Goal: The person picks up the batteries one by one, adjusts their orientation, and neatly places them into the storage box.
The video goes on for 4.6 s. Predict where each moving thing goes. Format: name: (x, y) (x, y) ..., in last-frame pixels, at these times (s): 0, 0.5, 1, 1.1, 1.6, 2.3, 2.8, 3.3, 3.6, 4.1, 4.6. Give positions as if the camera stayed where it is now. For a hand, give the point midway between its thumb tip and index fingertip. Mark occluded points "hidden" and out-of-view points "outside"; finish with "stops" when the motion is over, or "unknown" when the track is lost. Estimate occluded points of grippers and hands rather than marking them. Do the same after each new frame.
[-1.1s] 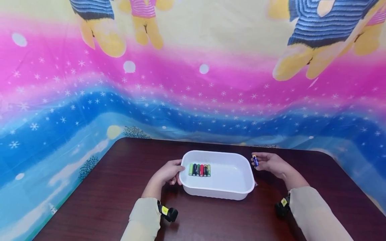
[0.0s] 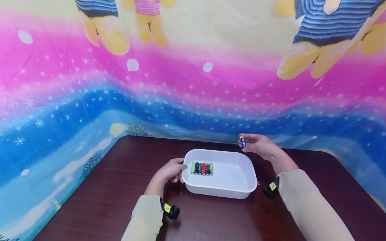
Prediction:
blue battery with gold tip: (242, 142) (231, 138) (228, 138) (226, 140) (217, 162) (214, 168) stops
right hand: (243, 142) (231, 137) (229, 138) (227, 140) (220, 164) (216, 171) (214, 171) (215, 167) (229, 153) (260, 178) (257, 181)

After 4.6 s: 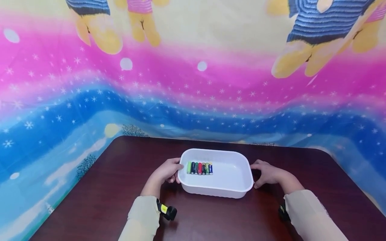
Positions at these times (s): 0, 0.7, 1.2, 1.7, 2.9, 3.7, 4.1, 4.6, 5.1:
slim pinkish-red battery: hidden (254, 167) (252, 158) (244, 152) (225, 137) (218, 165) (215, 169) stops
right hand: (253, 180) (254, 170) (253, 158) (245, 152) (226, 137) (221, 169) (219, 172) (217, 172) (215, 172)

